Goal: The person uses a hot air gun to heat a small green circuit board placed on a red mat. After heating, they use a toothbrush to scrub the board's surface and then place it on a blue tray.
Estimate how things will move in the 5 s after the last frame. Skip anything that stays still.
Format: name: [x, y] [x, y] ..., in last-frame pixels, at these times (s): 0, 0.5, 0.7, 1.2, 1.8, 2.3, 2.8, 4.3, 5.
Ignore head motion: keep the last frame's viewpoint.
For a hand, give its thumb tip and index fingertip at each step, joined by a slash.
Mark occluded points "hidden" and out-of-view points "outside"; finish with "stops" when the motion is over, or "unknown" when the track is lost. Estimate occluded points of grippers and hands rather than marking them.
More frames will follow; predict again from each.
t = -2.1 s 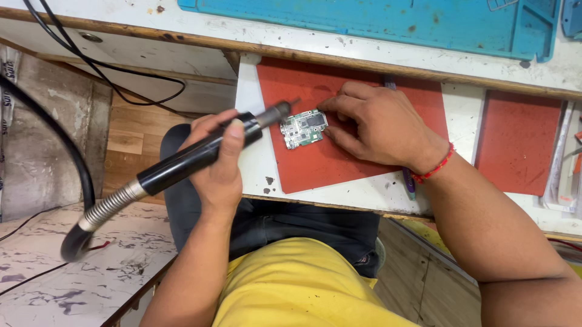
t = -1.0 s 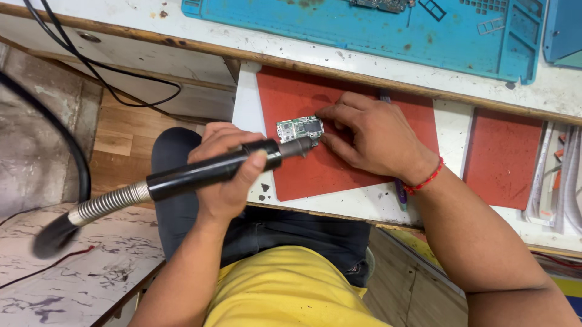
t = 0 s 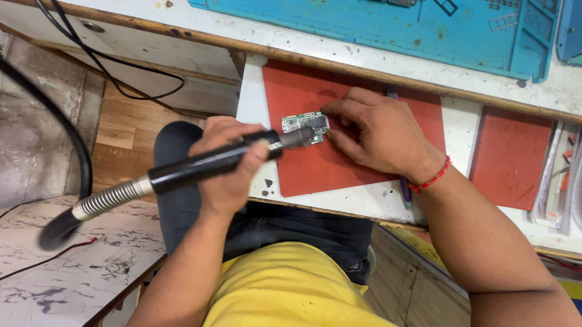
black hot air gun: [215, 163] [217, 166] [208, 157] [214, 160] [230, 167] [222, 163] [215, 161] [212, 160] [225, 165]
left hand: [269, 146]/[261, 131] [269, 151]/[261, 132] [255, 136]/[247, 122] [263, 141]/[256, 128] [281, 152]/[271, 134] [278, 150]/[269, 134] [267, 142]/[260, 129] [261, 140]/[254, 126] [277, 153]/[271, 136]

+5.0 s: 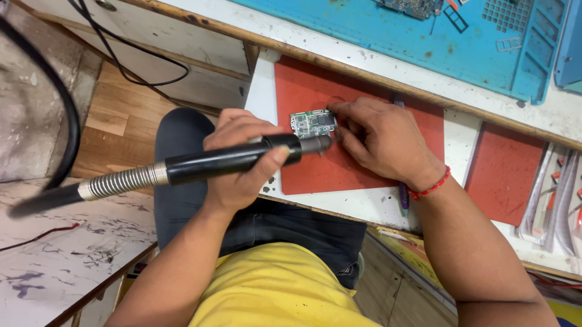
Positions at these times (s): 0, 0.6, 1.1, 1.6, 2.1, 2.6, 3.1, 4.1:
black hot air gun: [233, 160] [211, 145] [213, 143] [207, 146] [219, 150] [211, 150] [212, 145] [210, 145]
left hand: [286, 151]/[281, 134] [259, 124]/[255, 115] [261, 123]/[255, 113] [252, 122]/[245, 111] [273, 126]/[258, 116] [262, 127]/[249, 115] [263, 129]/[261, 122] [262, 121]/[250, 113]

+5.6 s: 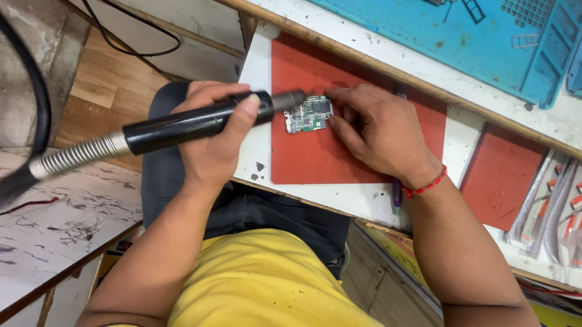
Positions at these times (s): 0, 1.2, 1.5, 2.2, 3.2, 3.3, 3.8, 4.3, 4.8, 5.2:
black hot air gun: [198, 124] [192, 121] [201, 132] [188, 123] [202, 135] [207, 133] [196, 129] [198, 126] [192, 122] [209, 136]
left hand: [255, 105]/[246, 92] [243, 102]/[236, 93] [256, 117]/[249, 101] [239, 100]/[235, 94] [251, 115]/[246, 104] [258, 117]/[256, 106] [237, 103]/[241, 96] [242, 104]/[243, 102] [244, 106]/[244, 102] [266, 126]/[259, 112]

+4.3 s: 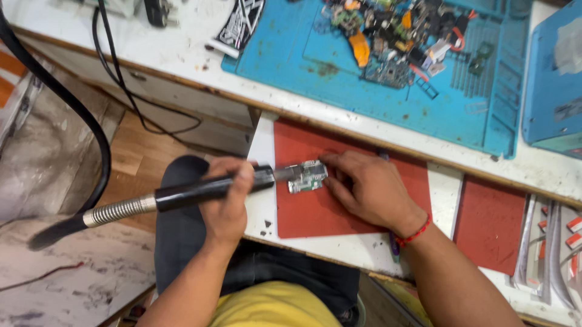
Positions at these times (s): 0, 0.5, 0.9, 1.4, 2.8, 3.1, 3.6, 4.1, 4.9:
black hot air gun: [215, 189] [210, 186] [223, 197] [214, 186] [207, 189] [211, 192] [217, 198] [212, 194] [202, 191]
left hand: [249, 170]/[251, 167] [251, 171]/[252, 167] [269, 186]/[263, 175] [252, 170]/[253, 166] [243, 166]/[243, 160] [253, 182]/[255, 177] [265, 188]/[263, 174] [257, 181]/[255, 168] [245, 173]/[245, 162]

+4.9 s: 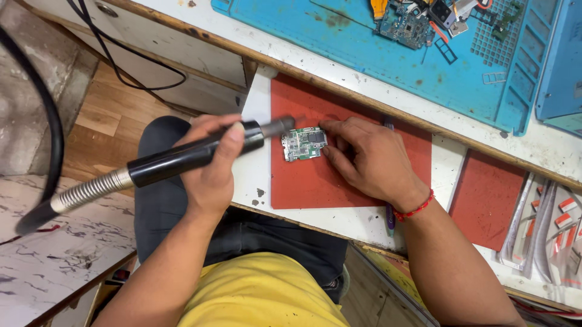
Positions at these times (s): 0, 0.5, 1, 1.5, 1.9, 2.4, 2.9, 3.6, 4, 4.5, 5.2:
black hot air gun: [195, 154] [208, 157] [203, 154] [201, 155] [198, 159] [199, 157] [197, 152] [205, 157] [215, 169] [206, 160] [206, 159]
left hand: [246, 137]/[245, 124] [255, 146]/[251, 133] [250, 134]/[246, 124] [253, 136]/[249, 127] [246, 138]/[245, 130] [246, 137]/[244, 128] [249, 138]/[242, 127] [259, 146]/[252, 132] [262, 154]/[256, 139] [255, 148]/[249, 135] [256, 144]/[249, 131]

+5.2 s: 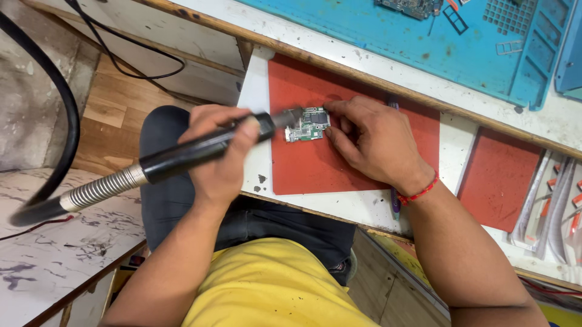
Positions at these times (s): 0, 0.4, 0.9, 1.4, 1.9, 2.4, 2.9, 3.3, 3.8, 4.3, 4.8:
black hot air gun: [207, 148] [213, 153] [214, 155] [213, 156] [212, 159] [220, 163] [204, 147] [206, 152] [214, 158] [212, 156] [209, 151]
left hand: [257, 129]/[249, 117] [258, 132]/[252, 118] [264, 134]/[254, 118] [265, 137]/[254, 118] [261, 135]/[251, 121] [272, 147]/[260, 128] [257, 131]/[249, 121] [253, 134]/[251, 123] [263, 140]/[255, 125] stops

